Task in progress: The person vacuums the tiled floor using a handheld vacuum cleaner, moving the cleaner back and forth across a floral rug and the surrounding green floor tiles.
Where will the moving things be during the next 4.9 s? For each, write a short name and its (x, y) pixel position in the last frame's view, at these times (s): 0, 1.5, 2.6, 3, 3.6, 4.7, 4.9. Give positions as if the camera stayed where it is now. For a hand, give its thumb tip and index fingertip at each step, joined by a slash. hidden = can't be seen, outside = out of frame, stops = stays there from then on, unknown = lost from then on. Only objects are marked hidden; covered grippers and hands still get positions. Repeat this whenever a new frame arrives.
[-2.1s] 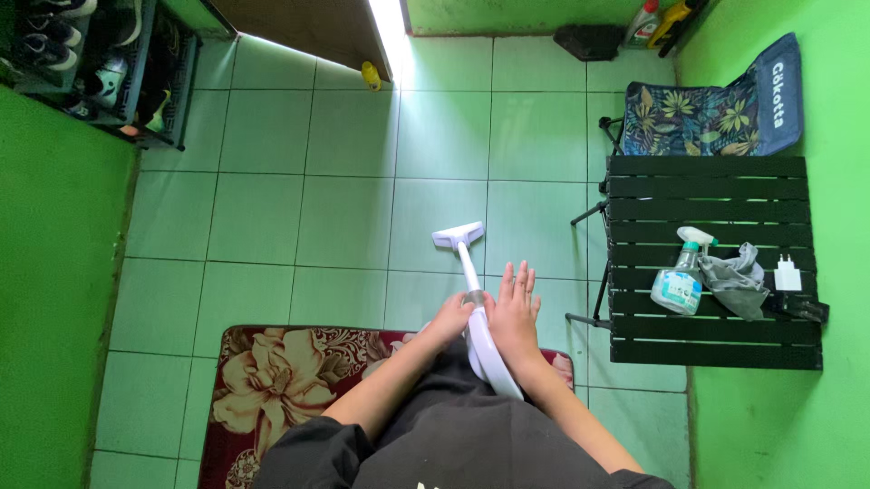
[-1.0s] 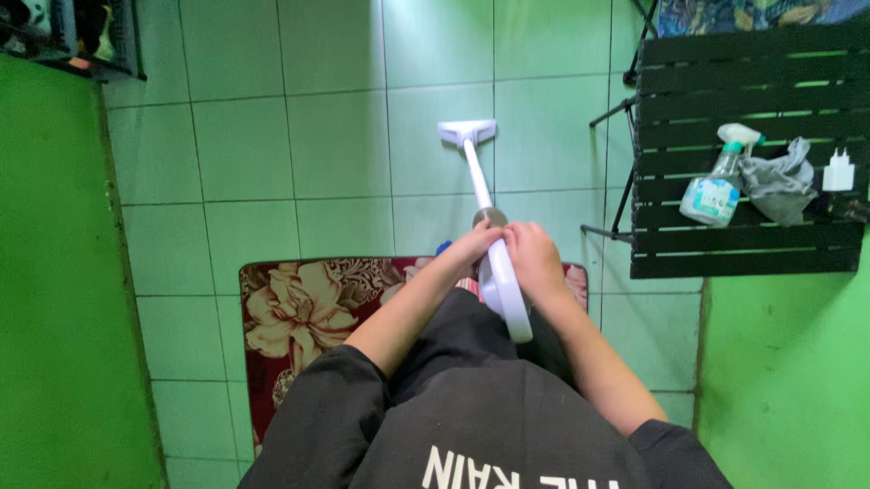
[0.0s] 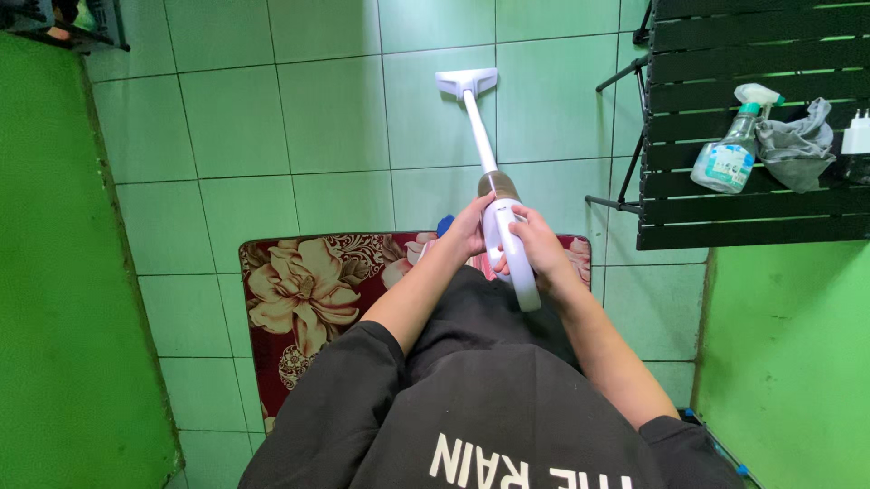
white stick vacuum cleaner: (496, 185) (512, 195) (506, 224) (517, 215) (516, 216) (516, 224) (506, 214)
left hand: (491, 192)/(509, 200) (512, 190)/(526, 203) (522, 179)/(518, 182) (536, 161)/(530, 162) (529, 160)/(524, 160) (493, 195)/(511, 203) (487, 200)/(506, 214)
right hand: (517, 229)/(512, 211) (500, 248)/(513, 230) (501, 303)/(512, 258) (510, 301)/(523, 254) (516, 304)/(534, 255) (515, 286)/(524, 251) (508, 275)/(515, 241)

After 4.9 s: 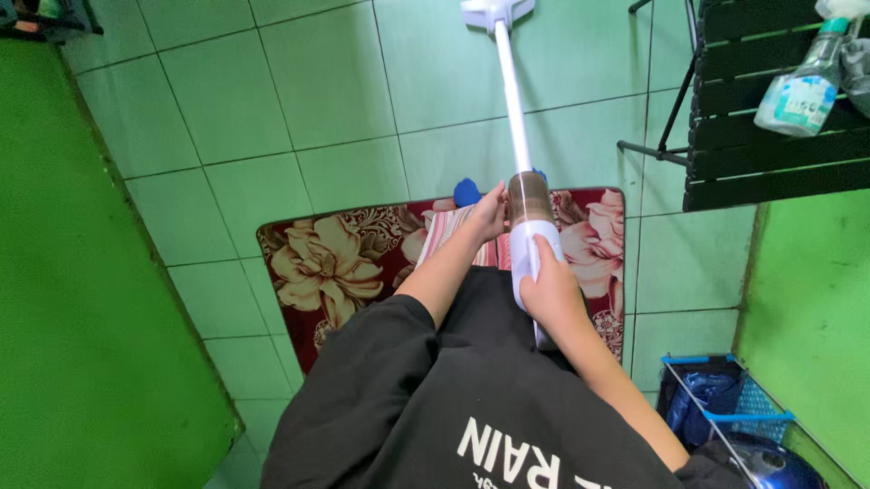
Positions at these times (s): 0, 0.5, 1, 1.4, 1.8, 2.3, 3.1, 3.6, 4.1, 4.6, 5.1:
white stick vacuum cleaner: (529, 197) (529, 224) (526, 227) (534, 226) (542, 204) (528, 187) (533, 168) (528, 112) (523, 60) (518, 53) (517, 38)
left hand: (505, 176)/(528, 190) (523, 144)/(523, 155) (520, 155)/(520, 163) (537, 154)/(523, 158) (537, 159)/(546, 168) (522, 183)/(549, 198) (521, 166)/(523, 175) (498, 166)/(494, 115) (489, 131)/(478, 74) (492, 124)/(476, 68) (486, 117)/(468, 60)
right hand: (534, 276)/(541, 235) (543, 320)/(552, 267) (542, 327)/(546, 270) (543, 315)/(546, 264) (550, 283)/(557, 241) (522, 255)/(537, 232) (533, 242)/(545, 206) (522, 183)/(537, 145) (516, 140)/(534, 96) (500, 118)/(532, 93) (514, 115)/(532, 72)

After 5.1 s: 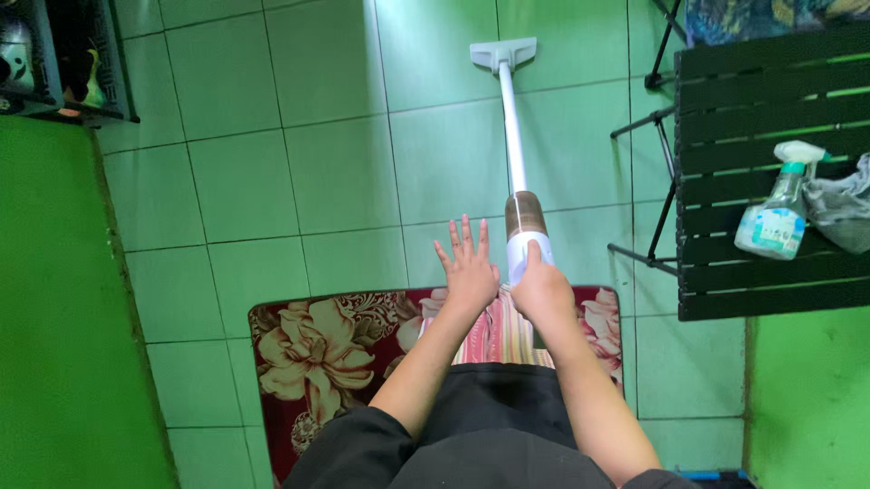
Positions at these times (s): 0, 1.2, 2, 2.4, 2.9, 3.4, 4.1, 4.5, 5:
white stick vacuum cleaner: (525, 213) (532, 83) (531, 97) (530, 154) (518, 180) (523, 134) (536, 46) (546, 48) (544, 131)
left hand: (495, 269)/(480, 221) (493, 178)/(469, 140) (484, 194)/(458, 158) (477, 215)/(457, 174) (470, 233)/(452, 192) (469, 220)/(453, 180) (476, 196)/(456, 160) (477, 205)/(457, 169) (477, 231)/(461, 189)
right hand: (522, 277)/(537, 240) (532, 146)/(545, 109) (533, 159)/(545, 123) (528, 214)/(543, 180) (504, 242)/(529, 209) (519, 196)/(534, 161) (538, 106)/(548, 79) (548, 104)/(558, 76) (546, 192)/(559, 159)

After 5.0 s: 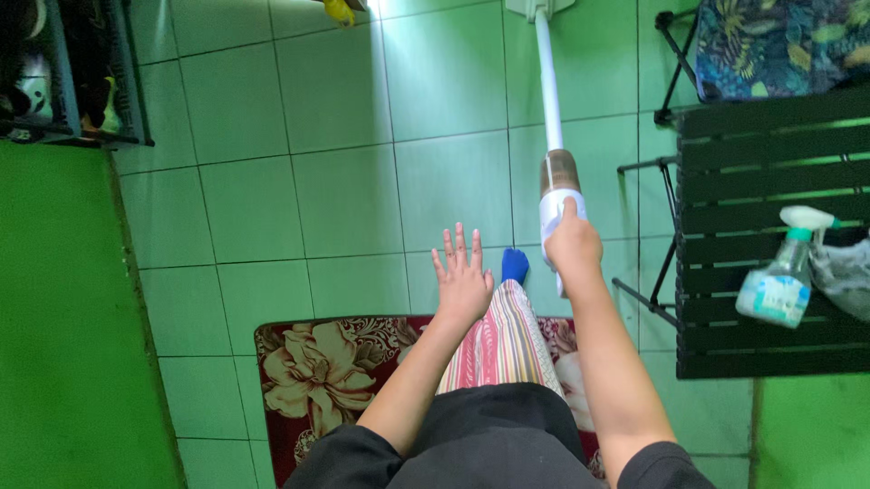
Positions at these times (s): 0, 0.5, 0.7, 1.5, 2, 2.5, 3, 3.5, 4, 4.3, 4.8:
white stick vacuum cleaner: (559, 171) (555, 227) (557, 213) (588, 133) (581, 190) (563, 259) (575, 260) (597, 181) (586, 194) (565, 236) (557, 270)
left hand: (488, 272)/(472, 230) (480, 285)/(469, 240) (480, 286)/(468, 242) (489, 282)/(474, 237) (484, 296)/(471, 249) (483, 312)/(475, 267) (481, 319)/(472, 273) (473, 312)/(462, 266) (478, 312)/(468, 266) (480, 319)/(471, 273) (489, 320)/(482, 274)
right hand: (559, 234)/(573, 199) (554, 290)/(568, 258) (553, 277)/(568, 244) (585, 193)/(599, 163) (574, 251)/(591, 220) (553, 324)/(571, 292) (565, 325)/(584, 295) (584, 241)/(603, 213) (572, 256)/(593, 223) (553, 301)/(572, 268) (557, 342)/(569, 306)

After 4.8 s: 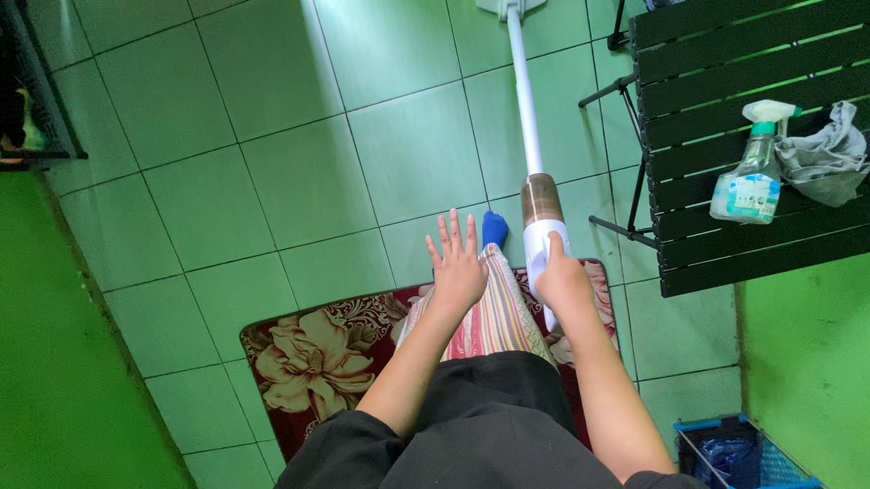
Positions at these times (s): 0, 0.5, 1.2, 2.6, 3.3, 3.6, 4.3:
white stick vacuum cleaner: (540, 198) (558, 140) (557, 26) (508, 139) (495, 43) (490, 16) (490, 93)
left hand: (482, 261)/(466, 215) (492, 235)/(472, 191) (500, 207)/(477, 165) (469, 234)/(444, 194) (474, 213)/(441, 180) (476, 212)/(441, 181) (474, 226)/(442, 190)
right hand: (552, 268)/(557, 232) (570, 207)/(575, 171) (566, 93)/(574, 56) (530, 206)/(530, 167) (520, 105)/(518, 67) (515, 81)/(513, 38) (511, 156)/(511, 117)

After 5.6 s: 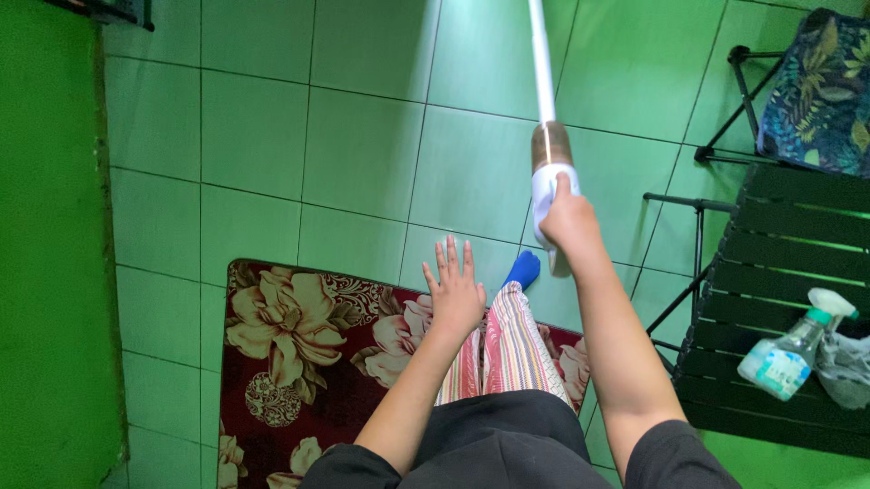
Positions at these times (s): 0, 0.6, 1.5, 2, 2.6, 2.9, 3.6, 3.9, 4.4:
white stick vacuum cleaner: (551, 145) (546, 90) (506, 231) (491, 289) (503, 265) (522, 289) (582, 411) (596, 462) (601, 482)
left hand: (480, 286)/(463, 241) (479, 281)/(458, 239) (461, 315)/(451, 270) (458, 330)/(450, 285) (453, 342)/(445, 300) (467, 363)/(460, 320) (524, 456)/(522, 416) outside/(545, 454) outside
right hand: (553, 211)/(566, 175) (544, 156)/(561, 118) (501, 297)/(516, 263) (488, 365)/(501, 325) (500, 332)/(508, 295) (522, 357)/(528, 318) (575, 481)/(586, 440) outside outside

